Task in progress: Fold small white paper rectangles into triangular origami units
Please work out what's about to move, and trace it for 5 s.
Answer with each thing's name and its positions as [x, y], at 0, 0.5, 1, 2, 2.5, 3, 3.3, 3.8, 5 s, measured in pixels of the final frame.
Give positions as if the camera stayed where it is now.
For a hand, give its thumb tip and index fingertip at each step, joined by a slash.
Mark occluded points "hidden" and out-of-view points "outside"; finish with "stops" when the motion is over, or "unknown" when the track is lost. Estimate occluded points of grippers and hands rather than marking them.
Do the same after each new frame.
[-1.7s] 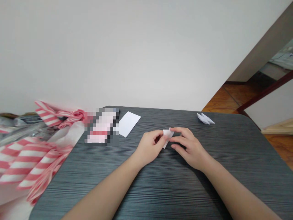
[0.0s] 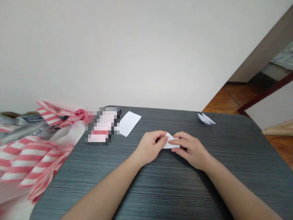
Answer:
left hand: [167, 138]/[170, 143] [173, 142]/[175, 144] [170, 141]/[174, 139] [170, 139]/[174, 139] [168, 137]/[173, 139] [170, 140]/[173, 139] [169, 138]/[171, 140] [169, 138]/[170, 142] [172, 142]/[173, 145]
right hand: [174, 149]/[168, 146] [176, 142]/[174, 144] [177, 142]/[174, 143] [176, 141]/[174, 141] [177, 140]/[178, 148] [176, 139]/[179, 148] [176, 141]/[177, 145] [177, 140]/[178, 145] [174, 144]/[175, 150]

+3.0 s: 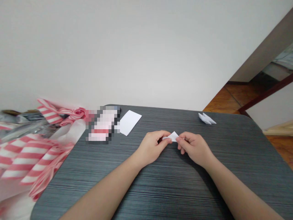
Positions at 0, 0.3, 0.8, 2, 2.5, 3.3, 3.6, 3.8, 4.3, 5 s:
left hand: [171, 139]/[173, 139] [169, 138]/[172, 140] [169, 137]/[171, 141] [172, 142]/[173, 144] [170, 139]/[169, 148] [169, 138]/[168, 148] [172, 141]/[170, 149] [171, 141]/[170, 149] [169, 137]/[167, 147] [169, 137]/[167, 147]

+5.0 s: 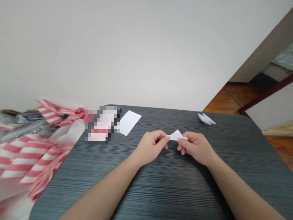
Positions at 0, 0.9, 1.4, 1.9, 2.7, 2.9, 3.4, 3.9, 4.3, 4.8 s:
folded white paper: [177, 136] [172, 138] [170, 135] stops
left hand: [169, 137]/[167, 147] [169, 140]/[168, 148] [168, 137]/[168, 143] [167, 136]/[170, 141] [170, 139]/[172, 143] stops
right hand: [177, 140]/[179, 148] [175, 143]/[176, 144] [178, 139]/[176, 135] [178, 141]/[175, 138] [177, 139]/[176, 139] [177, 139]/[176, 140] [178, 138]/[178, 140] stops

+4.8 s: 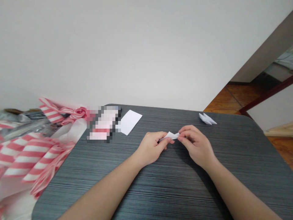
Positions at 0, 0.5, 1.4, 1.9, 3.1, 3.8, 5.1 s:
folded white paper: [171, 136] [171, 139] [169, 140] [168, 140] [166, 142] [169, 141] [170, 139]
left hand: [170, 138]/[174, 143] [172, 142]/[174, 146] [172, 142]/[172, 145] [172, 140]/[171, 144] [173, 143]/[172, 147] [172, 140]/[171, 145] [172, 142]/[173, 136]
right hand: [180, 137]/[179, 140] [179, 139]/[177, 142] [176, 141]/[175, 143] [177, 143]/[173, 143] [175, 143]/[175, 149] [178, 140]/[178, 150] [178, 140]/[178, 146]

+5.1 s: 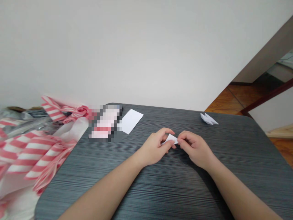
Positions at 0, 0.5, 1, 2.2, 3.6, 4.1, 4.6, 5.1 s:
folded white paper: [171, 139] [174, 134] [173, 135] [174, 133] [173, 136] stops
left hand: [174, 142]/[174, 136] [171, 135]/[169, 139] [169, 133]/[167, 131] [172, 136]/[175, 139] [171, 137]/[172, 140] [171, 137]/[174, 138] [171, 137]/[175, 138] [172, 138]/[176, 140]
right hand: [179, 140]/[179, 146] [181, 137]/[183, 143] [179, 142]/[181, 148] [181, 138]/[180, 129] [181, 138]/[179, 138] [181, 139]/[178, 136] [178, 141]/[178, 140] [178, 139]/[178, 142]

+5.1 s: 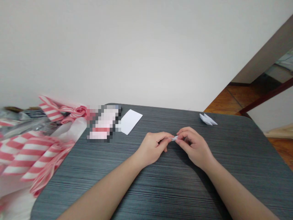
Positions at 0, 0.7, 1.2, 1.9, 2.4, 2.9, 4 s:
right hand: [177, 140]/[177, 142] [179, 139]/[177, 143] [180, 138]/[178, 141] [181, 138]/[180, 140] [180, 137]/[177, 134] [178, 141]/[175, 141] [180, 138]/[178, 139]

